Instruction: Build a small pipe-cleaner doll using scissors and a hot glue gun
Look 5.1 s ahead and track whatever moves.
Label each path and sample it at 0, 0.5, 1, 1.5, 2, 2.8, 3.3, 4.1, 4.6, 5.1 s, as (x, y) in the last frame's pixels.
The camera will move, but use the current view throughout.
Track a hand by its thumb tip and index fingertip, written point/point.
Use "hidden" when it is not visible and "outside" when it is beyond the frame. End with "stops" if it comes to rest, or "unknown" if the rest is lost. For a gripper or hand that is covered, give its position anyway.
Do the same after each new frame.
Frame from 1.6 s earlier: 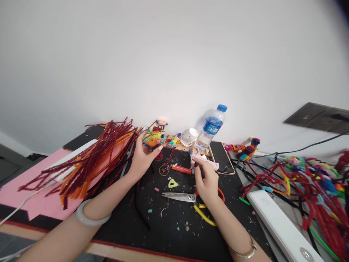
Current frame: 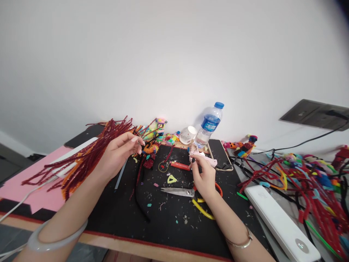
black pipe cleaner: (136, 192) (136, 192) (159, 182) (154, 183) (167, 180) (165, 181) (157, 188) (156, 189) (160, 186) (157, 193)
red-handled scissors: (191, 193) (191, 193) (191, 193) (191, 193) (190, 193) (186, 187) stops
red lighter: (181, 166) (181, 166) (181, 166) (181, 166) (181, 166) (181, 166) (176, 162) (192, 165) (190, 167) (194, 165)
left hand: (138, 140)/(138, 145) (146, 162)/(149, 159) (151, 190)/(147, 190) (173, 152)/(170, 157) (170, 149)/(168, 153) (169, 154)/(168, 158) (170, 159)/(165, 166) (170, 159)/(167, 166) (168, 158)/(167, 156) (173, 162)/(171, 169)
right hand: (195, 162)/(190, 157) (194, 163)/(189, 158) (195, 163)/(191, 157) (203, 180)/(200, 180) (213, 205)/(206, 196) (204, 185)/(200, 180) (181, 164)/(179, 166) (194, 155)/(189, 168) (182, 166)/(191, 173) (197, 157)/(193, 171)

